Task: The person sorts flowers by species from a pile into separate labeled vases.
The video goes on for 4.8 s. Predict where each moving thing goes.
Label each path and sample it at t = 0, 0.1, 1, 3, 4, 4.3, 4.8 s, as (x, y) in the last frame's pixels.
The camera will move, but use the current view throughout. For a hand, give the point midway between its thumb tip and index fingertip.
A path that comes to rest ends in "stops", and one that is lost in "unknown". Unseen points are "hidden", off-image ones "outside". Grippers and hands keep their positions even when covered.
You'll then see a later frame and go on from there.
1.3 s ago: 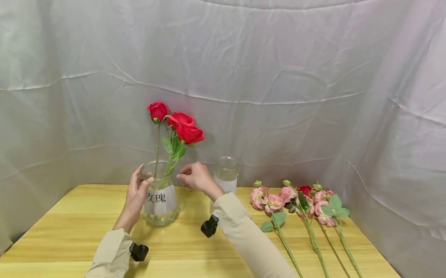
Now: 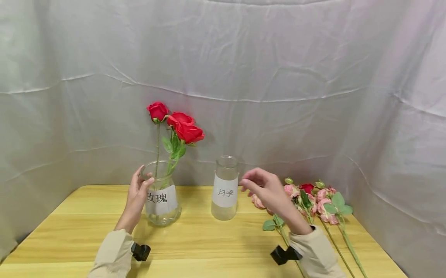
small red rosebud on bare stem: (307, 189) (307, 189) (307, 189) (311, 192) (324, 161) (339, 155) (319, 162)
right hand: (242, 182) (254, 181) (314, 200) (324, 232) (326, 205) (327, 200) (302, 200)

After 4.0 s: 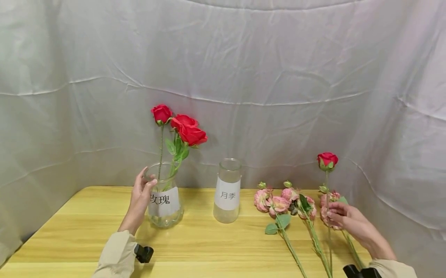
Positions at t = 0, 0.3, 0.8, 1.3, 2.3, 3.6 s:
small red rosebud on bare stem: (328, 164) (343, 158) (323, 165) (314, 158) (283, 126) (261, 115)
right hand: (330, 209) (331, 204) (305, 204) (290, 196) (252, 165) (217, 142)

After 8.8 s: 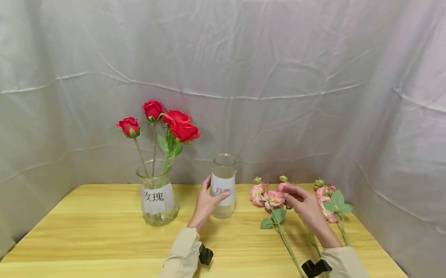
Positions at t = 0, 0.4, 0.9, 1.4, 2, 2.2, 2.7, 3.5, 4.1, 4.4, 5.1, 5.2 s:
short pink rose sprig with two blooms: (272, 206) (272, 206) (272, 206) (272, 206) (272, 206) (274, 205) (275, 197) (276, 184) (291, 167) (296, 154) (297, 125) (298, 122)
right hand: (284, 190) (283, 195) (281, 209) (282, 225) (282, 227) (283, 225) (284, 219) (281, 210) (284, 191) (282, 176) (276, 143) (276, 139)

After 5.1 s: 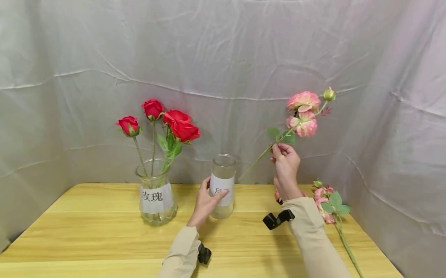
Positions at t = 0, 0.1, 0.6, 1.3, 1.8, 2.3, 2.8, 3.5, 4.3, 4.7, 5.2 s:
short pink rose sprig with two blooms: (297, 126) (298, 123) (293, 117) (278, 127) (261, 126) (235, 122) (224, 149) stops
right hand: (276, 144) (276, 140) (267, 131) (253, 140) (241, 146) (231, 149) (231, 155) (248, 160) (291, 171) (301, 183) (310, 200)

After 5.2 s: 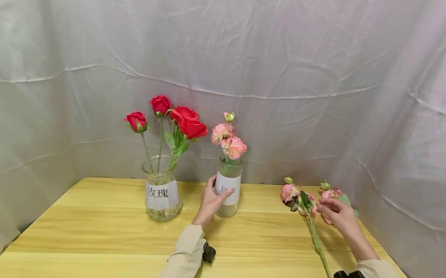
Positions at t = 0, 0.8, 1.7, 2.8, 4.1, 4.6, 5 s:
long pink rose sprig with dark leaves: (307, 211) (307, 211) (309, 211) (315, 175) (329, 126) (333, 98) (335, 93)
right hand: (318, 203) (317, 225) (315, 237) (316, 206) (302, 155) (299, 130) (298, 121)

